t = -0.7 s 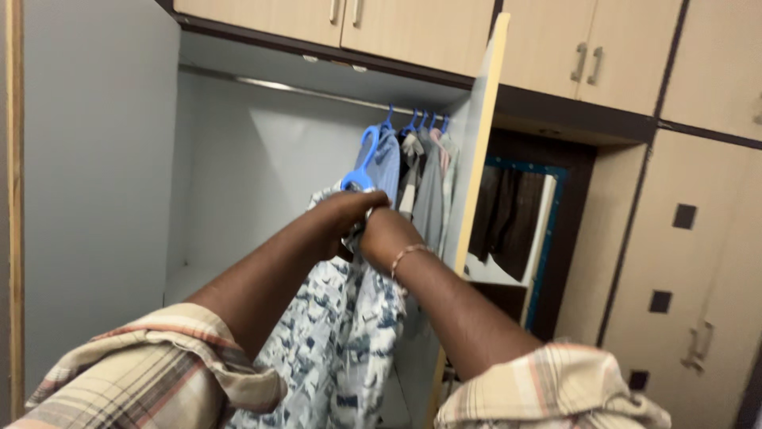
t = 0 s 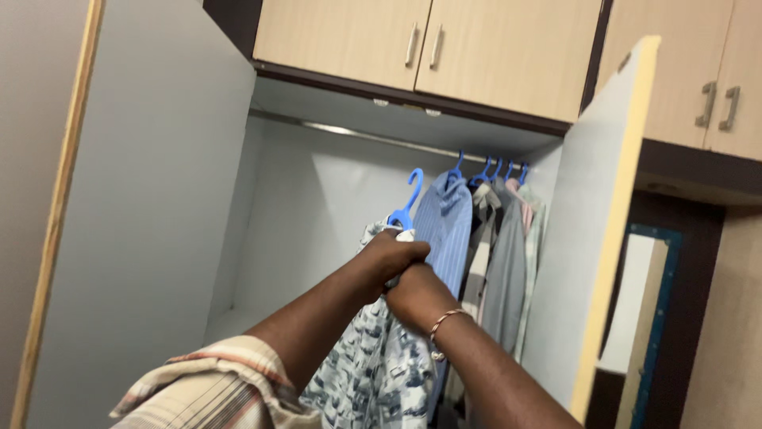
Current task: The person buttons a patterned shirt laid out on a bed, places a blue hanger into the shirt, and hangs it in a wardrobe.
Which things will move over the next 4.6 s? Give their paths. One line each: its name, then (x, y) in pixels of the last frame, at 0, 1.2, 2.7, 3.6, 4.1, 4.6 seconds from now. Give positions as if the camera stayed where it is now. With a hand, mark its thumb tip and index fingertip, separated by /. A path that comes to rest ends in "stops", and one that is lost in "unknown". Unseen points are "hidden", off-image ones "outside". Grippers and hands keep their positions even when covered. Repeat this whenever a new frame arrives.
patterned shirt on a blue hanger: (371, 346) (362, 304) (382, 269) (377, 261) (388, 268) (395, 283)
left hand: (427, 251)/(418, 244) (420, 253)/(411, 233) (356, 195)/(363, 165) (356, 193)/(357, 159) stops
right hand: (391, 289)/(397, 288) (392, 276)/(390, 273) (409, 220)/(415, 205) (413, 226)/(416, 206) (428, 227)/(433, 209) (438, 227)/(440, 207)

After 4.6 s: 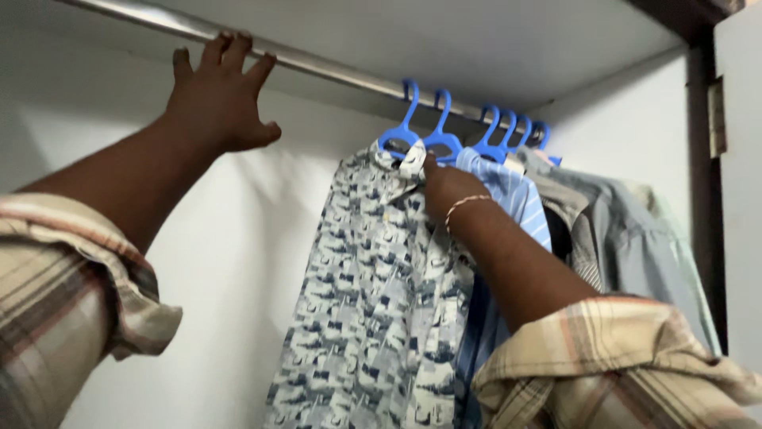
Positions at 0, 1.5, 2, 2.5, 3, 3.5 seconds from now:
patterned shirt on a blue hanger: (371, 292) (381, 317) (418, 328) (436, 343) (414, 343) (401, 350)
left hand: (271, 133)/(267, 54) (277, 159)/(260, 141) (331, 142)/(306, 129) (483, 194)/(449, 179) (504, 178)/(423, 184) (502, 178)/(412, 176)
right hand: (437, 186)/(429, 153) (445, 206)/(446, 189) (487, 185)/(491, 164) (505, 196)/(510, 170) (505, 175)/(525, 165) (530, 182)/(556, 178)

